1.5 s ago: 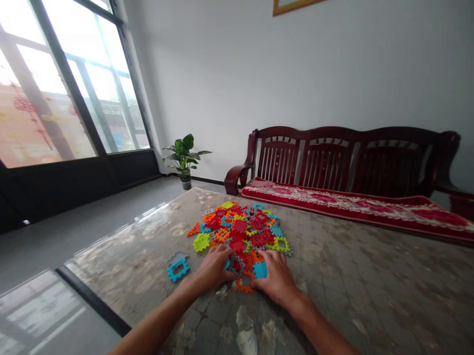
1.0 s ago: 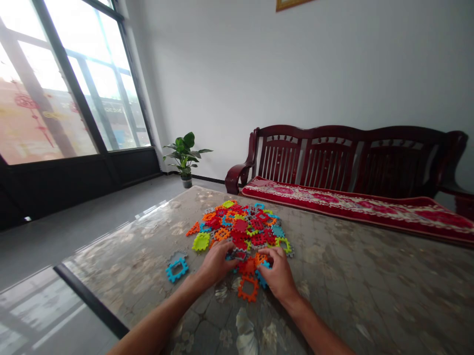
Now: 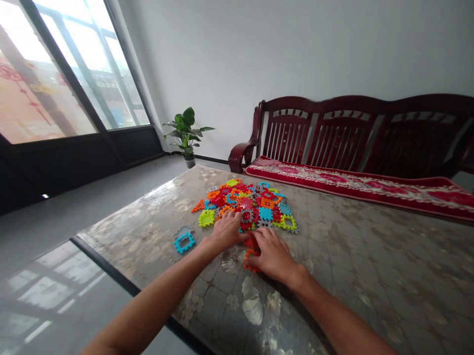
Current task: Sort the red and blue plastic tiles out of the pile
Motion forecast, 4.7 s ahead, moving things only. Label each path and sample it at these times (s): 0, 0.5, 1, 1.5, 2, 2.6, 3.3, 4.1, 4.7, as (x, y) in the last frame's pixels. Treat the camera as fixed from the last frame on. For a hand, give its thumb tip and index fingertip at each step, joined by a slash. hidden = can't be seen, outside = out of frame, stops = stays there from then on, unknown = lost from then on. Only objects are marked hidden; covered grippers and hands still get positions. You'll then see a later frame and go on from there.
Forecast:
orange frame tile: (251, 262) (250, 258) (257, 253) (239, 261) (238, 258) (253, 252) (247, 209) hidden hidden
left hand: (248, 235)/(241, 220) (244, 229)/(243, 221) (244, 220)/(245, 223) (243, 207)/(245, 212) (247, 221)/(248, 219) (242, 244)/(243, 233) (240, 237)/(243, 235) (246, 191)/(243, 186) (209, 223)/(213, 209)
right hand: (245, 261)/(248, 239) (244, 272)/(249, 243) (256, 256)/(254, 245) (254, 270)/(254, 250) (239, 267)/(243, 250) (257, 248)/(256, 242) (303, 219)/(302, 212) (303, 220)/(300, 214) (303, 221)/(298, 215)

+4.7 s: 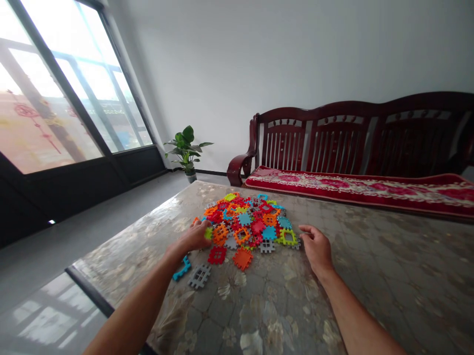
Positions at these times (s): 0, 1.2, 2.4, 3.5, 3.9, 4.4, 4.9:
blue frame tile: (181, 268) (181, 268) (190, 265) (203, 283) (211, 251) (212, 259) (214, 255)
solid lime green tile: (208, 234) (228, 234) stops
left hand: (206, 243)/(210, 227) (217, 229)/(215, 221) (195, 268)/(197, 261) (200, 301)/(206, 280) (212, 261)/(215, 246) (213, 277)/(220, 249) (217, 270)/(214, 254)

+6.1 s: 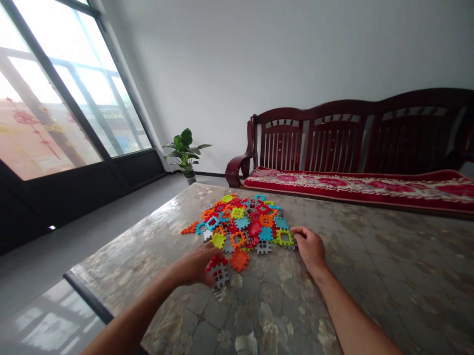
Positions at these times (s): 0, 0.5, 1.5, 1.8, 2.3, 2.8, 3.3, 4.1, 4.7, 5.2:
gray window tile: (219, 275) (228, 267) (225, 274) (230, 264) (237, 263) (229, 233) (213, 229) (249, 263) stops
solid orange tile: (238, 260) (238, 260) (238, 260) (238, 260) (247, 257) (236, 227) hidden hidden hidden hidden
left hand: (215, 282)/(224, 262) (223, 275)/(223, 256) (220, 276)/(218, 265) (227, 267)/(228, 254) (236, 263)/(231, 258) (231, 234)/(226, 233) (222, 248)/(213, 222) (209, 216)/(205, 211) (228, 221)/(225, 214) (236, 221)/(238, 219)
right hand: (298, 235)/(291, 230) (298, 235)/(291, 231) (298, 235)/(291, 230) (298, 235)/(291, 230) (298, 235)/(291, 230) (298, 235)/(291, 230) (297, 235)/(290, 231) (297, 235)/(291, 230) (280, 236)/(280, 224) (280, 236)/(276, 231)

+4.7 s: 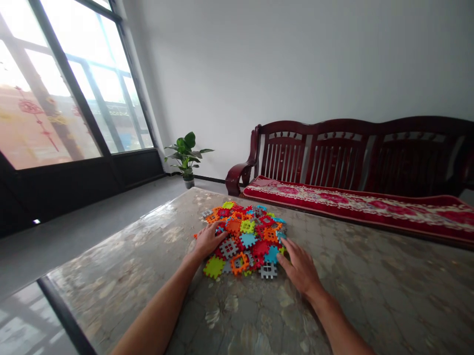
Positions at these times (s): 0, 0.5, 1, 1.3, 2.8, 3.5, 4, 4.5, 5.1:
pile of colorful plastic tiles: (243, 238) (246, 243) (246, 244) (253, 249) (261, 258) (264, 257) (269, 260) (279, 266) (270, 267)
left hand: (226, 232)/(223, 224) (234, 233)/(237, 232) (218, 225)/(224, 224) (238, 242)/(241, 234) (222, 203)/(224, 204) (259, 203)/(256, 204) (277, 215)/(272, 212) (290, 217)/(288, 214) (226, 213)/(229, 212)
right hand: (281, 254)/(281, 239) (281, 254)/(276, 248) (309, 246)/(306, 239) (323, 249)/(325, 242) (337, 247)/(329, 250) (336, 247)/(329, 251) (336, 246)/(327, 251) (348, 243)/(337, 245) (347, 243)/(338, 245)

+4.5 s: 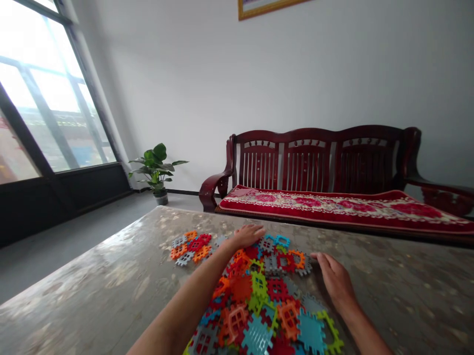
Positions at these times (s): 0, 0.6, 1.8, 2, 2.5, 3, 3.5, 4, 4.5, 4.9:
pile of colorful plastic tiles: (256, 289) (246, 292) (267, 289) (274, 287) (283, 292) (277, 299) (290, 305) (286, 316) (296, 326) (302, 323)
left hand: (264, 231)/(263, 227) (194, 235)/(199, 232) (258, 227)/(260, 223) (268, 223)/(266, 218) (302, 241)/(305, 240) (262, 233)/(262, 229) (279, 243)/(279, 241) (263, 244)/(262, 235) (227, 288)/(226, 267) (268, 273)/(269, 262)
right hand: (320, 253)/(311, 256) (319, 254)/(312, 256) (344, 254)/(335, 250) (342, 253)/(332, 249) (345, 252)/(334, 248) (357, 257)/(345, 251) (349, 267)/(338, 260) (380, 278)/(362, 265) (369, 285)/(354, 272) (350, 282)/(341, 267)

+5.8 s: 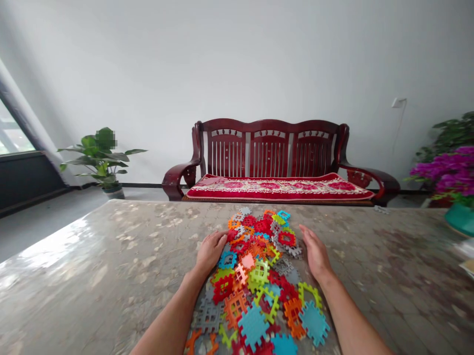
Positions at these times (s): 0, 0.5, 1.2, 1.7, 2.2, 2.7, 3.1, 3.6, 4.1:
bunch of orange and blue tiles: (304, 320) (304, 320) (296, 310) (295, 297) (269, 239) (267, 243) stops
lime green frame tile: (267, 303) (267, 303) (267, 303) (267, 303) (267, 303) (267, 303) (255, 303) (262, 297) (262, 297)
right hand: (305, 232)/(299, 226) (311, 288)/(304, 258) (298, 320)/(292, 287) (290, 294)/(285, 284) (273, 231)/(272, 225) (269, 306)/(270, 278) (257, 331)/(258, 295) (263, 316)/(262, 286) (264, 302)/(265, 298)

